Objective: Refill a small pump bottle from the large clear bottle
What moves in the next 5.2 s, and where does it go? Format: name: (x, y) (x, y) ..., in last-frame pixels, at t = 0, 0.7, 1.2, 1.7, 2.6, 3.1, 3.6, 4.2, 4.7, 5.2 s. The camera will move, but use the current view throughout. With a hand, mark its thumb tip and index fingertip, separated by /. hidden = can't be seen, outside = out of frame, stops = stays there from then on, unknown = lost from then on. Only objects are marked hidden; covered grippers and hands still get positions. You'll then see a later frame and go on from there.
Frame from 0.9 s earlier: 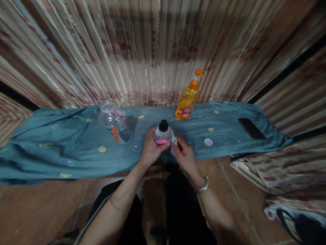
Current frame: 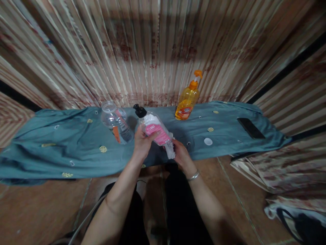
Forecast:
small pump bottle with pink label and black top: (155, 129) (149, 125) (152, 128) (158, 129) (162, 130) (150, 126) (163, 117) (186, 113) (188, 112) (187, 114)
white tissue: (170, 148) (165, 136) (165, 130) (166, 128) (171, 138) (163, 138) (160, 143) (163, 145) stops
left hand: (160, 131)/(151, 126) (156, 127)/(145, 122) (159, 131)/(151, 125) (162, 139)/(157, 128) (167, 134)/(158, 123) (156, 127)/(144, 119) (167, 119)/(153, 115) (184, 119)/(181, 106) (187, 127)/(182, 111) (181, 132)/(172, 117)
right hand: (169, 138)/(165, 141) (169, 144)/(164, 138) (168, 136)/(164, 129) (167, 135)/(166, 123) (171, 141)/(168, 130) (165, 145)/(161, 135) (161, 134)/(167, 122) (186, 125)/(186, 119) (186, 123)/(188, 115) (188, 126)/(192, 115)

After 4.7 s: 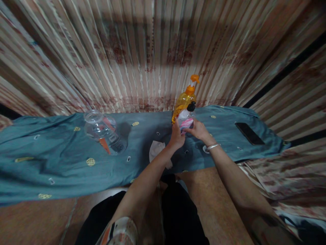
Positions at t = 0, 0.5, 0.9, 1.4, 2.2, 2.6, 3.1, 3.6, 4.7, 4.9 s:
small pump bottle with pink label and black top: (185, 120) (184, 122) (181, 124) stops
large clear plastic bottle: (104, 133) (104, 133) (104, 133) (104, 133) (104, 133) (104, 133) (103, 135) (122, 132) (105, 144) (109, 142)
white bottle cap: (206, 149) (206, 149) (208, 150) (195, 146) (107, 116) (101, 118) (73, 120) (101, 120) (76, 134) (80, 132)
left hand: (184, 135)/(179, 117) (179, 141)/(168, 123) (172, 149)/(157, 133) (121, 157)/(96, 140) (89, 145)/(51, 105) (92, 159)/(60, 125) (112, 142)/(94, 123) (131, 143)/(114, 120) (115, 153)/(97, 132) (118, 151)/(101, 131)
right hand: (183, 129)/(186, 122) (185, 133)/(190, 121) (204, 152)/(206, 142) (194, 146)/(195, 140) (117, 121)/(110, 106) (113, 122)/(104, 108) (96, 124)/(85, 120) (115, 126)/(118, 119) (93, 144)/(102, 135) (100, 139)/(96, 133)

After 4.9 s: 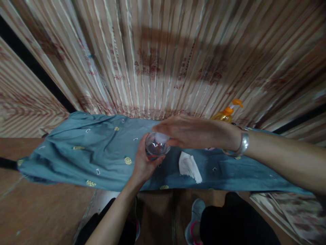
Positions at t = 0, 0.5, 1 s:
right hand: (163, 143)/(158, 137) (161, 141)/(161, 140) (187, 158)/(185, 144)

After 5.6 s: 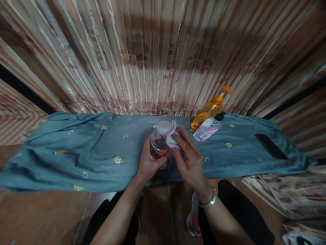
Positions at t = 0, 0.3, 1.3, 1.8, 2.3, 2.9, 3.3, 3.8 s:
large clear plastic bottle: (161, 144) (160, 143) (150, 140) (152, 140) (149, 139) (156, 139) (158, 141) (158, 141)
white tissue: (172, 137) (175, 146) (171, 168) (174, 163) (184, 146) (180, 151) (183, 153) (183, 153)
white bottle cap: (164, 127) (152, 124) (125, 117) (127, 119) (141, 120) (158, 123) stops
left hand: (169, 154)/(156, 135) (167, 153)/(155, 136) (152, 141)/(144, 135) (154, 143)/(144, 138) (159, 145)/(141, 131) (166, 149)/(149, 131) (155, 148)/(136, 130) (140, 153)/(127, 143)
right hand: (175, 148)/(171, 134) (174, 148)/(171, 138) (175, 154)/(168, 155) (175, 150)/(170, 151) (182, 153)/(181, 146) (185, 155)/(182, 147) (204, 158)/(201, 163) (280, 157)/(273, 157)

